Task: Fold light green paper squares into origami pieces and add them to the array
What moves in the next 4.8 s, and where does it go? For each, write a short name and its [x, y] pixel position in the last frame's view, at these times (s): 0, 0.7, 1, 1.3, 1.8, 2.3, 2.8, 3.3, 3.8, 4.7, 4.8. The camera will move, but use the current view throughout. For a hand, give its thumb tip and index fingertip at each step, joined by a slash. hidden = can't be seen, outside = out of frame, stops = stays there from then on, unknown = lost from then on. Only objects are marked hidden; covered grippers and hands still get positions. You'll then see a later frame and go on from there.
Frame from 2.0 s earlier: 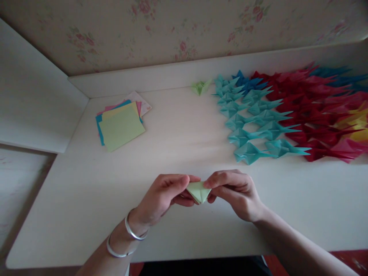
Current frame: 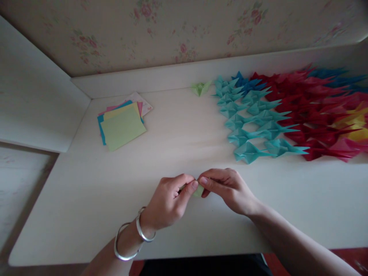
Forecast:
light green origami piece: [198, 190] [201, 183] [200, 185] [200, 191] [203, 196] [204, 195] [197, 177] [199, 179] [193, 175] [195, 176] [196, 176]
left hand: [197, 184]/[196, 194] [194, 187]/[196, 188] [196, 188]/[196, 195] [197, 191]/[197, 199] [200, 192]/[199, 202] [201, 190]/[202, 197] [192, 175]/[196, 178] [195, 182]/[194, 172] [192, 176]/[193, 178] [194, 180]/[199, 173] [193, 178]/[199, 174]
right hand: [199, 180]/[197, 191] [205, 178]/[201, 186] [203, 183]/[197, 188] [202, 184]/[198, 190] [205, 183]/[207, 198] [204, 180]/[205, 192] [202, 180]/[196, 175] [202, 176]/[197, 179] [197, 178]/[195, 186] [201, 176]/[196, 177] [201, 176]/[195, 179]

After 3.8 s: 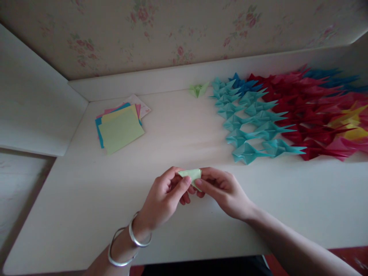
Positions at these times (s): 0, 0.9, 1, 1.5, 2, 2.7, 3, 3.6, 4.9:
light green origami piece: [191, 177] [194, 178] [194, 178] [192, 179] [193, 176] [200, 178] [199, 172] [191, 165] [199, 124]
left hand: [191, 178]/[191, 180] [193, 183]/[198, 175] [191, 180]/[198, 176] [182, 181]/[191, 183] [173, 168]/[178, 167] [190, 179]/[195, 176] [186, 173]/[191, 176] [176, 165]/[180, 167] [184, 125]/[185, 120]
right hand: [196, 180]/[193, 188] [200, 178]/[194, 180] [200, 178]/[194, 181] [199, 179]/[194, 185] [206, 172]/[201, 175] [210, 167]/[203, 168] [222, 160]/[213, 161] [215, 167]/[211, 169] [222, 124]/[213, 129]

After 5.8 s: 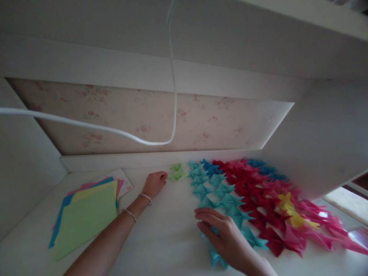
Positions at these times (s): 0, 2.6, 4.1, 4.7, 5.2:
light green paper square: [86, 220] [91, 224] hidden [130, 251] outside
left hand: [169, 178]/[168, 174] [94, 230]/[104, 209] unknown
right hand: [200, 221]/[193, 219] outside outside outside/[180, 252] outside/[186, 260]

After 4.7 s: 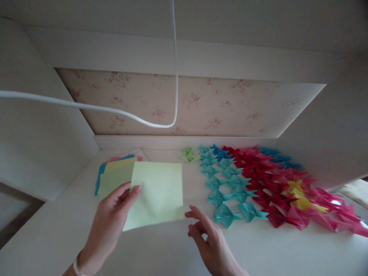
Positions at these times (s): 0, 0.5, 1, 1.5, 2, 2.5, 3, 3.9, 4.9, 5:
light green paper square: [155, 194] [181, 228] [181, 224] [182, 233] [184, 214] [187, 215] [181, 231] [181, 246] [185, 258] [187, 256]
left hand: [140, 188]/[139, 188] [164, 210]/[163, 204] [156, 218]/[162, 209] [165, 231]/[170, 220] [162, 228]/[167, 226] [171, 235]/[175, 228] [170, 227]/[174, 215] [176, 238]/[184, 222] [179, 249]/[189, 228] [179, 248]/[190, 229]
right hand: [193, 227]/[189, 209] [203, 231]/[194, 214] [201, 230]/[195, 219] [204, 227]/[198, 224] [209, 221]/[201, 224] [205, 218]/[203, 223] [195, 227]/[195, 229] [192, 221]/[189, 223] [195, 220]/[193, 227] [197, 218]/[195, 225]

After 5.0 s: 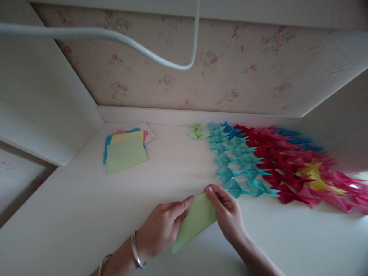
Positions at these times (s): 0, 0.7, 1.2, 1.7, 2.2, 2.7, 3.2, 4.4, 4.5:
light green paper square: [195, 220] [190, 205] [190, 204] [190, 201] [191, 201] [190, 199] [191, 202] [193, 209] [190, 205]
left hand: [187, 213]/[198, 198] [179, 201]/[186, 186] [179, 202]/[185, 186] [177, 200]/[181, 184] [176, 199]/[180, 184] [177, 198]/[180, 183] [176, 200]/[180, 184] [184, 200]/[190, 192] [179, 197]/[184, 196]
right hand: [206, 189]/[203, 195] [210, 185]/[201, 191] [208, 186]/[200, 194] [203, 192]/[194, 200] [198, 199]/[195, 212] [189, 207]/[185, 219] [183, 215]/[178, 227] [220, 181]/[212, 193] [221, 181]/[208, 184]

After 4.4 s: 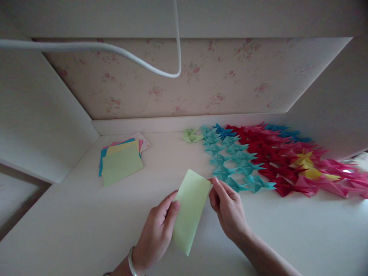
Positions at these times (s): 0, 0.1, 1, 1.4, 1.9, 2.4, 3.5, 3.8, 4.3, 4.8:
light green paper square: [190, 211] [187, 206] [186, 192] [185, 207] [187, 209] [179, 222] [178, 215] [180, 216] [178, 213] [190, 210]
left hand: [179, 202]/[186, 194] [175, 199]/[180, 199] [180, 206]/[184, 215] [177, 203]/[181, 193] [178, 204]/[181, 194] [176, 203]/[182, 201] [173, 200]/[175, 199] [173, 199]/[175, 198] [171, 197]/[171, 195] [176, 202]/[178, 203]
right hand: [214, 178]/[208, 192] [215, 179]/[204, 184] [198, 198]/[194, 208] [194, 205]/[196, 213] [197, 201]/[195, 205] [190, 211]/[189, 215] [190, 207]/[189, 210] [192, 202]/[191, 204] [191, 207]/[192, 198] [198, 198]/[197, 194]

